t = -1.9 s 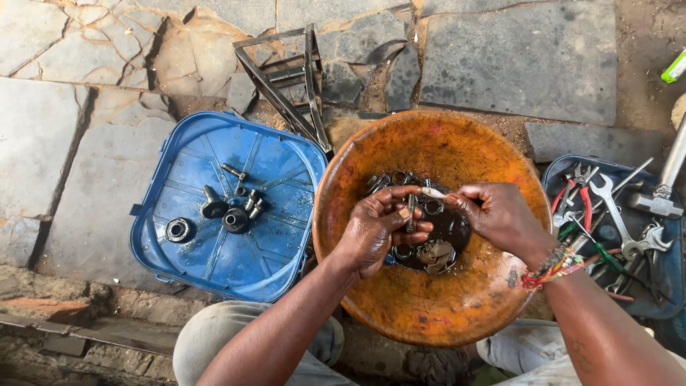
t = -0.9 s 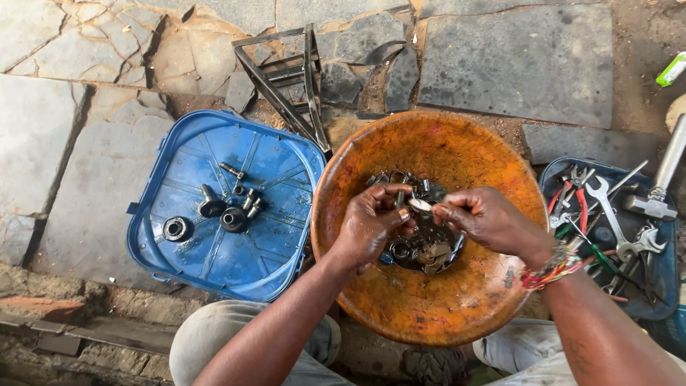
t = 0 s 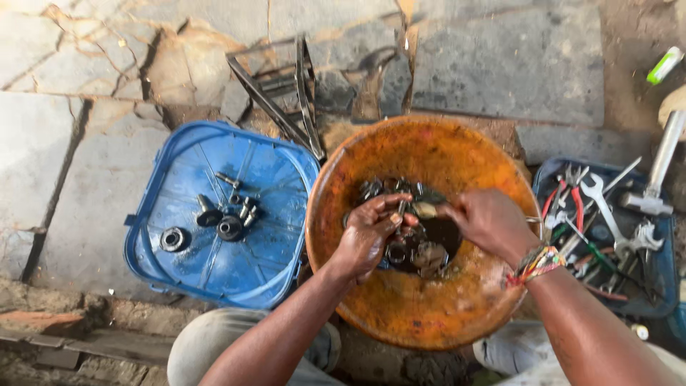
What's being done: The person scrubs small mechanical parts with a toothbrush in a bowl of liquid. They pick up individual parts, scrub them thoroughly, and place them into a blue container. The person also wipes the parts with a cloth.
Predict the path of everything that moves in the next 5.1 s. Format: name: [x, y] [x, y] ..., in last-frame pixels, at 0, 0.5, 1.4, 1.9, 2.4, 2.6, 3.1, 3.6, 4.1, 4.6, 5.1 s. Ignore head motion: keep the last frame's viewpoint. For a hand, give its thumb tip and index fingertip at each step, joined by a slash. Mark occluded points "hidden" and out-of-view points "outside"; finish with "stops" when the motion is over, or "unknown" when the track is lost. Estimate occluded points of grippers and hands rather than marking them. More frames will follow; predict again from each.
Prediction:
cream toothbrush: [435, 211] [424, 210] [430, 201] [422, 209] [429, 202] [431, 201] [432, 225] [431, 205] [435, 239] [434, 216] [434, 214]
left hand: [400, 216]/[408, 198] [404, 216]/[409, 199] [398, 212]/[407, 193] [400, 221]/[402, 195] [404, 216]/[409, 194] [403, 216]/[409, 193] [396, 214]/[405, 194] [397, 216]/[408, 195] [391, 208]/[398, 193] stops
right hand: [442, 213]/[462, 220] [432, 213]/[429, 220] [439, 205]/[453, 209] [430, 215]/[434, 226] [431, 204]/[452, 210] [436, 206]/[440, 206] [441, 230]/[447, 235] [436, 209]/[438, 214] [441, 239]/[447, 244] [438, 219]/[446, 219] [441, 214]/[445, 218]

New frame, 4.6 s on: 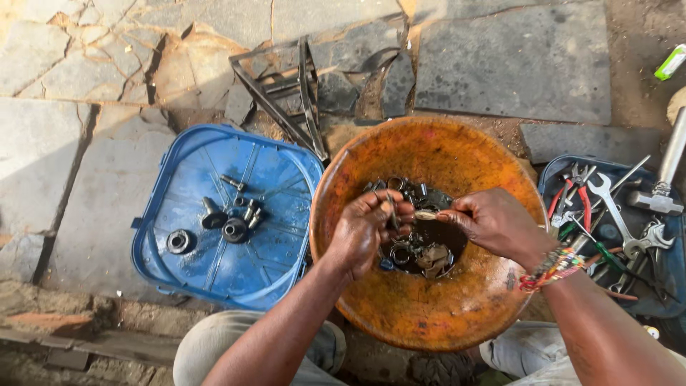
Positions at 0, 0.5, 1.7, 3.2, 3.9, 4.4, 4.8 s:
cream toothbrush: [437, 216] [440, 213] [434, 196] [426, 205] [445, 237] [438, 216] [450, 207]
left hand: [388, 202]/[399, 197] [391, 204]/[400, 201] [404, 214]/[413, 197] [406, 217]/[414, 198] [396, 209]/[397, 192] [393, 208]/[398, 207] [386, 201]/[388, 198]
right hand: [442, 219]/[450, 218] [445, 214]/[449, 218] [447, 203]/[441, 204] [440, 212]/[435, 215] [449, 237]/[477, 246] [443, 220]/[451, 222] [452, 209]/[465, 211]

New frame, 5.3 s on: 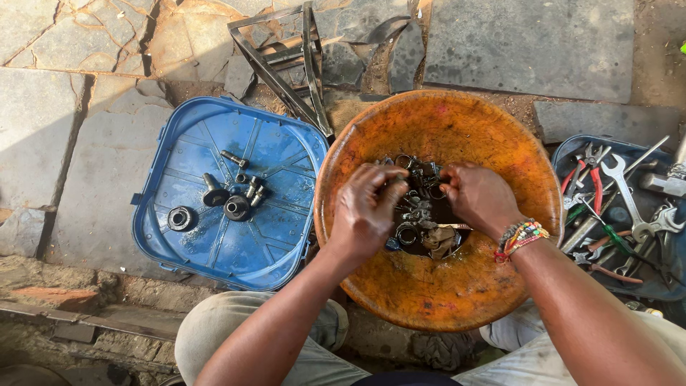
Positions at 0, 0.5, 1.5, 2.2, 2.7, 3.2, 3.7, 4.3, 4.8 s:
cream toothbrush: [450, 226] [450, 226] [450, 226] [440, 229] [462, 183] [426, 189] [427, 179] [428, 177] [417, 181]
short metal sleeve: hidden hidden [437, 211] [416, 193] [401, 184] [407, 190] [406, 186] [407, 184] [401, 186]
left hand: [402, 182]/[404, 175] [400, 202]/[394, 198] [407, 206]/[400, 209] [404, 191]/[420, 180] [392, 177]/[403, 176] [416, 202]/[417, 187] [406, 194]/[411, 180] [403, 190]/[409, 179] [402, 180]/[411, 175]
right hand: [444, 187]/[446, 180] [433, 186]/[426, 159] [438, 221]/[437, 204] [458, 234]/[448, 224] [456, 193]/[447, 174] [442, 208]/[421, 183] [442, 204]/[422, 173] [445, 207]/[427, 170] [441, 214]/[424, 180]

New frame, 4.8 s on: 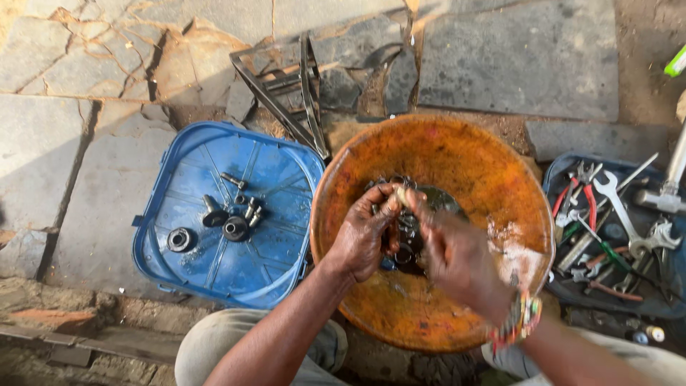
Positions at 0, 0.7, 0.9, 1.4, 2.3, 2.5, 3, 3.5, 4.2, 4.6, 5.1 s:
cream toothbrush: [406, 199] [411, 194] [408, 199] [410, 197] [418, 196] [419, 191] [421, 190] [422, 190] [424, 193] [415, 197] [408, 204]
slim metal bolt: [371, 212] [368, 208] [368, 212] [372, 211] [379, 214] hidden hidden hidden hidden [377, 229] [380, 212]
left hand: [394, 198]/[403, 193] [403, 211]/[398, 196] [404, 220]/[400, 202] [404, 220]/[399, 202] [406, 210]/[402, 197] [396, 206]/[403, 199] [395, 204]/[403, 192] [390, 200]/[400, 192] [393, 206]/[404, 192] [381, 193]/[388, 202] [407, 218]/[408, 204]
right hand: [433, 230]/[416, 198] [434, 230]/[422, 210] [433, 225]/[411, 196] [437, 221]/[425, 208] [440, 219]/[426, 198] [445, 219]/[426, 189] [447, 226]/[433, 193] [444, 218]/[438, 218] [442, 222]/[422, 185] [436, 227]/[421, 196] [436, 232]/[410, 200]

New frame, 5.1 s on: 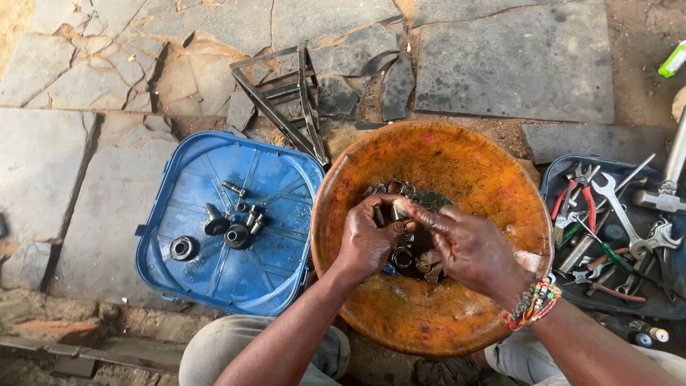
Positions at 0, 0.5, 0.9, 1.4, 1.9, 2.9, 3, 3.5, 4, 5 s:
cream toothbrush: [406, 208] [403, 215] [449, 208] [432, 222] [429, 214] [427, 212] [427, 212] [435, 232] [437, 231] [448, 236]
slim metal bolt: [378, 217] [382, 223] [383, 224] [384, 226] [401, 221] [403, 211] [402, 210] [404, 205] [414, 216] hidden
short metal sleeve: [398, 213] [393, 210] [390, 208] [386, 205] [394, 204] [411, 216] [412, 217] [419, 209] [427, 217] hidden
left hand: [406, 222]/[406, 208] [408, 228]/[404, 217] [397, 206]/[401, 203] [374, 203]/[387, 199] [389, 206]/[386, 198] [416, 228]/[418, 204] [415, 227]/[415, 203] [401, 214]/[400, 203] [406, 222]/[404, 213] [262, 198]/[248, 206]
right hand: [435, 235]/[408, 204] [432, 241]/[402, 210] [456, 218]/[446, 195] [407, 234]/[409, 209] [410, 235]/[406, 220] [428, 220]/[414, 222] [430, 219]/[415, 222] [435, 215]/[425, 204] [438, 226]/[428, 208] [423, 235]/[414, 224]

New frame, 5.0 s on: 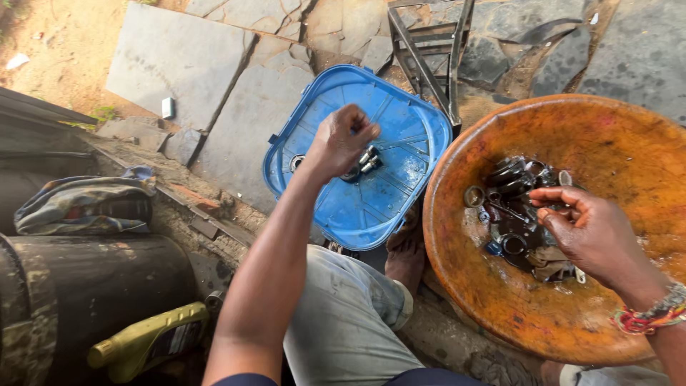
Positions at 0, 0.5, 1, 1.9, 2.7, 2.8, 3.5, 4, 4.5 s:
cream toothbrush: [572, 227] [570, 225] [567, 225] [571, 219] [625, 208] [631, 212] [627, 211] [634, 200] [605, 211]
dark steel stud: hidden hidden hidden hidden [571, 151] [563, 142] [543, 161] [550, 190] [555, 181]
left hand: [377, 128]/[362, 133] [331, 167]/[321, 181] [314, 165]/[313, 166] [524, 182]/[546, 171] [565, 163]/[551, 157] [560, 149]/[549, 148] [534, 160]/[550, 164] [558, 202]/[563, 189] [563, 191]/[558, 176]
right hand: [540, 217]/[533, 202] [536, 222]/[531, 209] [546, 225]/[548, 213] [566, 230]/[583, 213] [623, 221]/[633, 210] [638, 229]/[640, 218] [628, 216]/[627, 219] [644, 207]/[637, 199] [562, 221]/[581, 203]

